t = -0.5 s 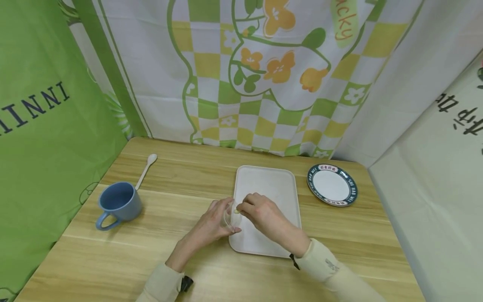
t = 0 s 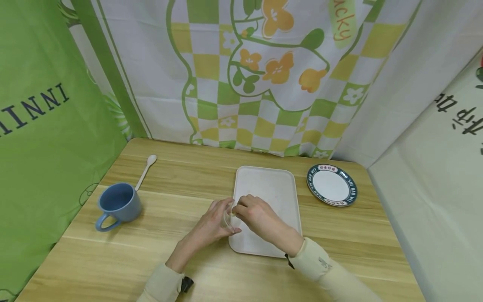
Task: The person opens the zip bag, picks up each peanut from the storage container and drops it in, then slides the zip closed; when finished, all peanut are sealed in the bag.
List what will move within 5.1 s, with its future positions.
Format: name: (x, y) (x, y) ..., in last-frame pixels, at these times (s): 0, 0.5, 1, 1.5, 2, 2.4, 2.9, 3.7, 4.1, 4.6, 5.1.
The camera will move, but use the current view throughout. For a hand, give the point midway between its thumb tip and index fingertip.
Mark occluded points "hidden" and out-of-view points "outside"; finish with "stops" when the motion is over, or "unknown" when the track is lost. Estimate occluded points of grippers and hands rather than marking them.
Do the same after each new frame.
clear zip bag: (227, 218) (228, 218) (227, 218) (221, 220) (218, 218) (214, 225) (215, 226) (219, 228) (219, 225) stops
left hand: (240, 215) (239, 214) (238, 213) (231, 210) (226, 209) (214, 208) (218, 213) (223, 216) (224, 214) stops
right hand: (238, 213) (243, 207) (243, 214) (234, 222) (233, 219) (233, 215) (224, 214) (226, 217) (228, 216) stops

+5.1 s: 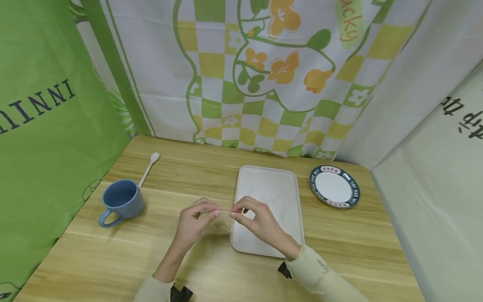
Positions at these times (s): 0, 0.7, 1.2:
right hand: (234, 214) (244, 212) (245, 211)

